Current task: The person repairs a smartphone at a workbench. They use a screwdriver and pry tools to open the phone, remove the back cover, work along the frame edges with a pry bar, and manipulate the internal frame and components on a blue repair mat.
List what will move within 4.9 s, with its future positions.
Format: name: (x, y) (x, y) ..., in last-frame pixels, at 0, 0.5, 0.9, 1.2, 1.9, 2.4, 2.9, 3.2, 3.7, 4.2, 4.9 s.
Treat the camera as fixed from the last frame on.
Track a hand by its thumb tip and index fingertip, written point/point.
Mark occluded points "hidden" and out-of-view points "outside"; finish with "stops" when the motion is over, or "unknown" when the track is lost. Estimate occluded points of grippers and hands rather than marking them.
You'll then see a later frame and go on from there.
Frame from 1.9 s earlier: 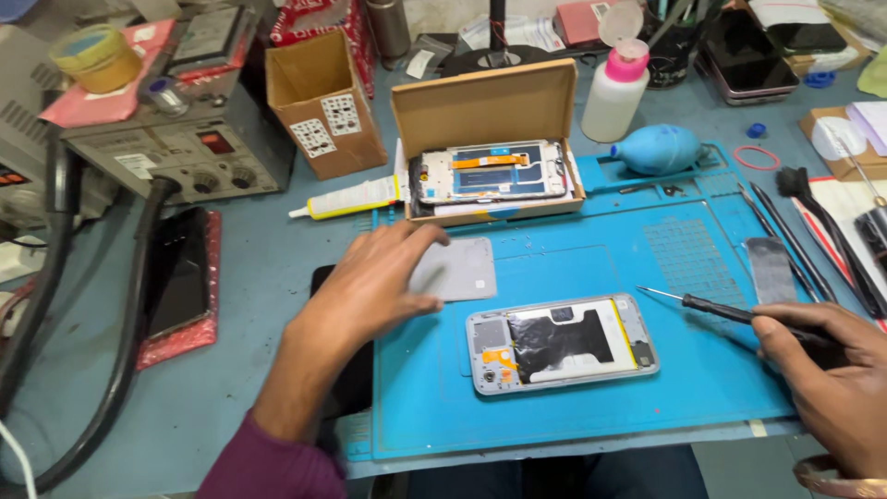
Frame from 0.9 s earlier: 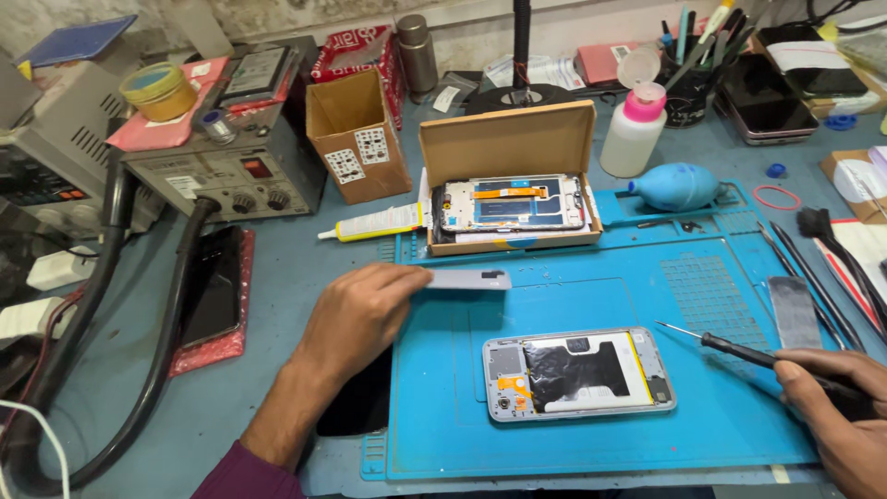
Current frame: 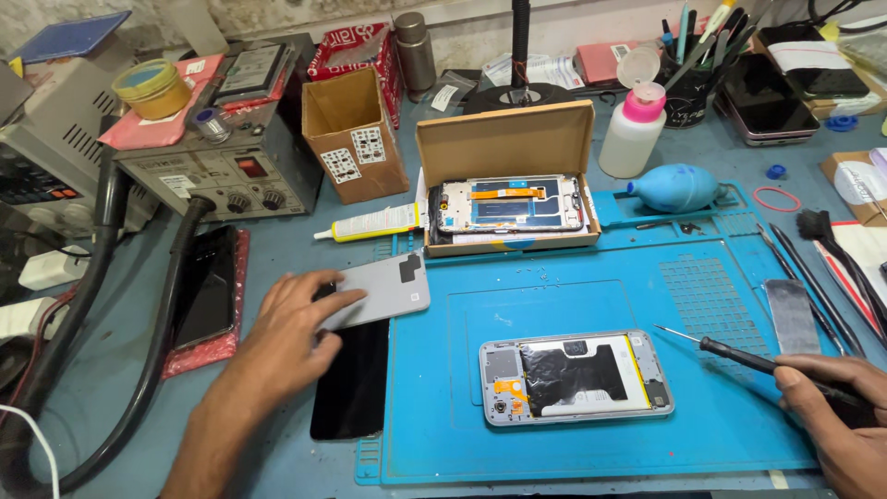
gray phone back cover: (366, 291) (389, 304) stops
black precision screwdriver: (748, 360) (735, 373) (732, 361) (737, 360) (746, 361) (746, 362) (754, 368) (756, 367) (761, 370) (756, 360) (756, 360)
left hand: (334, 335)/(368, 285) (565, 409)/(565, 332) (553, 355)/(546, 278) (588, 407)/(590, 324) (530, 379)/(523, 301) (542, 372)/(528, 294) (516, 312)/(514, 312) (518, 302)/(506, 302) (517, 289)/(524, 282) (559, 370)/(560, 300) (580, 371)/(587, 303)
right hand: (784, 378)/(786, 372) (765, 388)/(766, 378) (763, 373)/(762, 367) (766, 373)/(768, 369) (779, 377)/(779, 371) (777, 376)/(779, 367) (784, 381)/(783, 377) (784, 378)/(787, 375) (790, 380)/(791, 377) (787, 373)/(788, 366) (790, 376)/(791, 369)

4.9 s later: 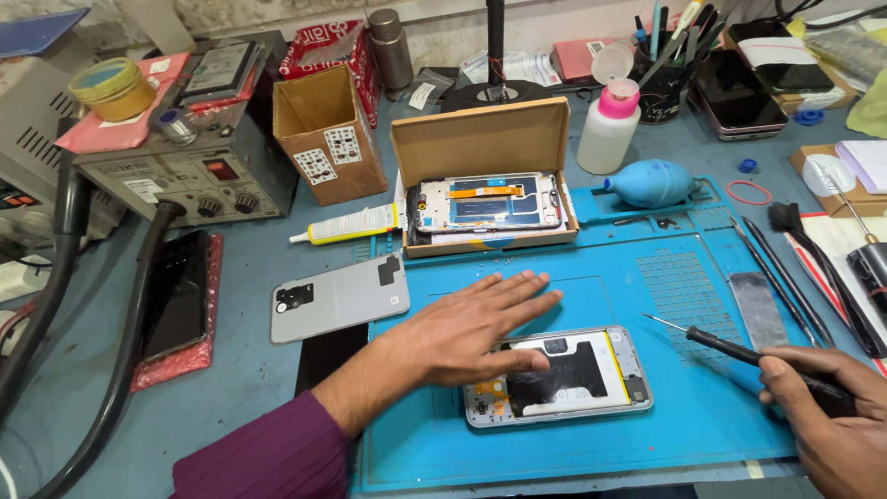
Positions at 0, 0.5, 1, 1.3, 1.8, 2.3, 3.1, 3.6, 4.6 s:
opened smartphone with exposed battery: (557, 377) (557, 377) (557, 377) (557, 377) (557, 377) (557, 377) (543, 385) (530, 431) outside
black precision screwdriver: (736, 351) (735, 352) (737, 353) (732, 347) (732, 346) (739, 348) (688, 391) stops
left hand: (545, 369)/(555, 293) (566, 351)/(564, 275) (525, 372)/(508, 285) (516, 371)/(499, 291) (551, 370)/(543, 289) (513, 356)/(502, 278) (556, 448)/(581, 352) outside/(612, 422) outside
right hand: (772, 367)/(772, 359) (770, 365)/(772, 362) (770, 365)/(771, 361) (764, 358)/(764, 357) (763, 358)/(765, 358) (770, 358)/(772, 356) (779, 386)/(793, 380) outside outside

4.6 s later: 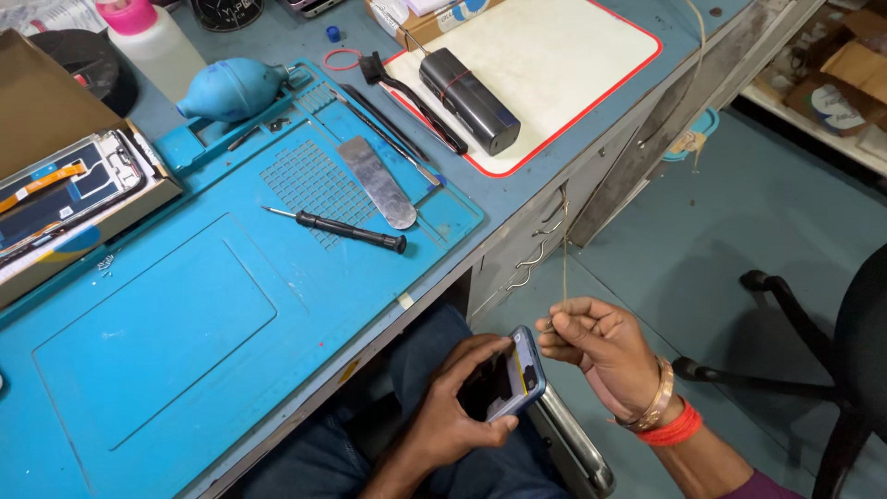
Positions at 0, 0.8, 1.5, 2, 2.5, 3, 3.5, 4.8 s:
opened smartphone with exposed battery: (499, 381) (512, 385) (520, 379) (521, 374) (285, 407) outside (16, 282) (73, 245)
SIM ejector pin on a string: (563, 302) (574, 296) (575, 297) (577, 285) hidden hidden hidden hidden
left hand: (510, 426)/(510, 342) (518, 434)/(525, 352) (516, 418)/(534, 352) (517, 414)/(535, 345) (98, 498)/(229, 377) outside outside outside/(60, 206)
right hand: (566, 319)/(556, 315) (570, 310)/(562, 305) (573, 309)/(564, 307) (588, 295)/(577, 288) (577, 249)/(587, 243) outside (6, 153)/outside (26, 162)/(26, 159)

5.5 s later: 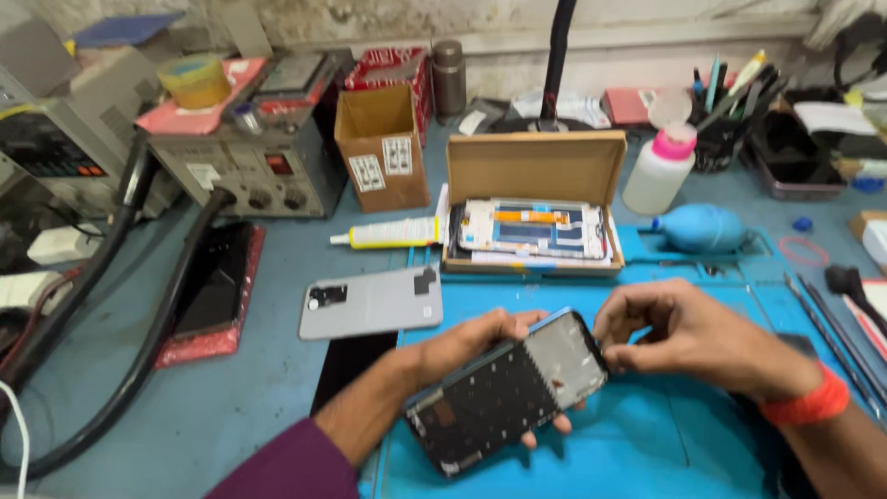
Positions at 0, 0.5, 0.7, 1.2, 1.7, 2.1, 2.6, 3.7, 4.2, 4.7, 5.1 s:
opened smartphone with exposed battery: (506, 392) (475, 363) (476, 357) (486, 358) (484, 359) (485, 361) (505, 383) (551, 400) stops
small SIM card tray: hidden hidden hidden hidden hidden hidden (613, 298) (503, 292) (498, 290) (493, 288) (469, 287)
left hand: (527, 330)/(573, 338) (502, 307)/(552, 319) (503, 297)/(550, 314) (512, 303)/(566, 318) (505, 304)/(564, 329) (504, 306)/(563, 325) (543, 367)/(580, 340) (505, 292)/(505, 284) (483, 274)/(480, 268) (490, 280)/(482, 278) (586, 483)/(610, 386)
right hand: (613, 360)/(606, 350) (582, 341)/(571, 327) (578, 341)/(575, 330) (596, 352)/(596, 341) (595, 352)/(588, 336) (598, 351)/(594, 345) (623, 299)/(605, 289) (618, 290)/(607, 267) (613, 288)/(604, 273) (620, 283)/(609, 273) (684, 322)/(699, 291)

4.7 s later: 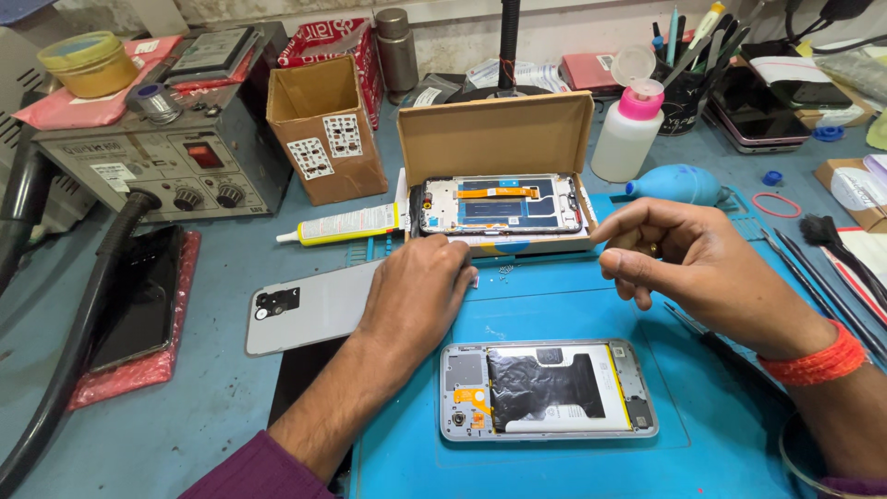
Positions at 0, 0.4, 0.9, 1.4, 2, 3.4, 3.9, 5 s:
opened smartphone with exposed battery: (547, 390) (553, 389) (556, 383) (584, 384) (563, 366) (573, 372) (628, 441) (538, 452)
black precision screwdriver: (721, 348) (721, 348) (873, 361) hidden hidden hidden hidden hidden
small SIM card tray: (473, 277) (440, 276) stops
left hand: (470, 270)/(460, 268) (593, 474)/(608, 368) (566, 467)/(603, 346) (514, 443)/(605, 350) (581, 451)/(489, 223) (570, 448)/(600, 267) outside/(719, 374) outside/(581, 360)
right hand: (608, 260)/(594, 250) (673, 293)/(683, 260) (829, 323)/(835, 291) (703, 397)/(686, 292) (637, 435)/(627, 381) (680, 425)/(680, 409) outside/(735, 481) outside/(720, 435)

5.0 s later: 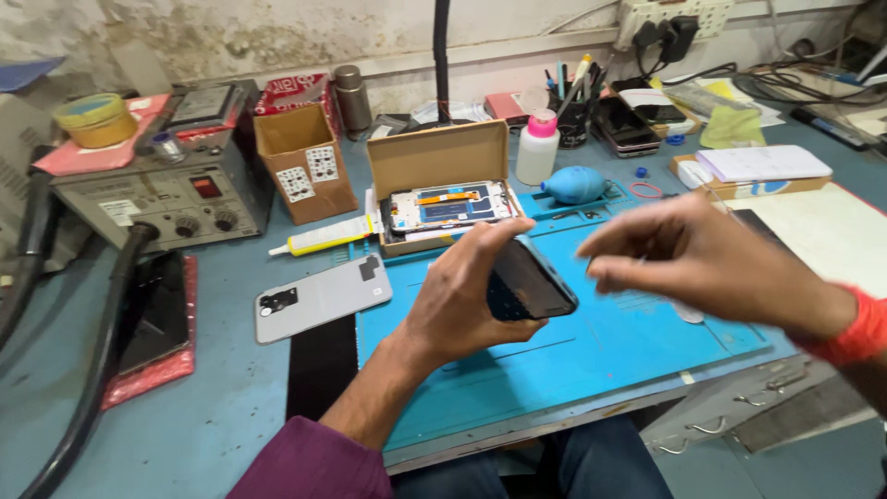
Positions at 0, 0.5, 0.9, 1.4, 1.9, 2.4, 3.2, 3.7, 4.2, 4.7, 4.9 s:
opened smartphone with exposed battery: (518, 283) (510, 277) (511, 263) (512, 263) (523, 269) (525, 269) (515, 267) (515, 262) (514, 259) (515, 262) (518, 270)
thin black pry tool with metal tips: (654, 233) (654, 233) (681, 248) (695, 172) (707, 180) (720, 187) (695, 191) (671, 272) (659, 253) (672, 230) (676, 280)
left hand: (539, 324)/(527, 221) (556, 321)/(500, 209) (557, 314)/(499, 198) (557, 308)/(491, 197) (540, 285)/(515, 229) (539, 281)/(520, 237) (533, 269)/(516, 239) (533, 265)/(518, 234) (530, 265)/(519, 237) (532, 266)/(518, 235) (540, 275)/(523, 241)
right hand: (600, 275)/(580, 260) (690, 242)/(694, 232) (675, 244)/(685, 239) (668, 183)/(656, 183) (664, 195)/(661, 195) (622, 227)/(637, 214) (587, 223)/(606, 207) (573, 236)/(588, 221) (563, 226)/(580, 216) (568, 224)/(587, 210) (565, 233)/(586, 227)

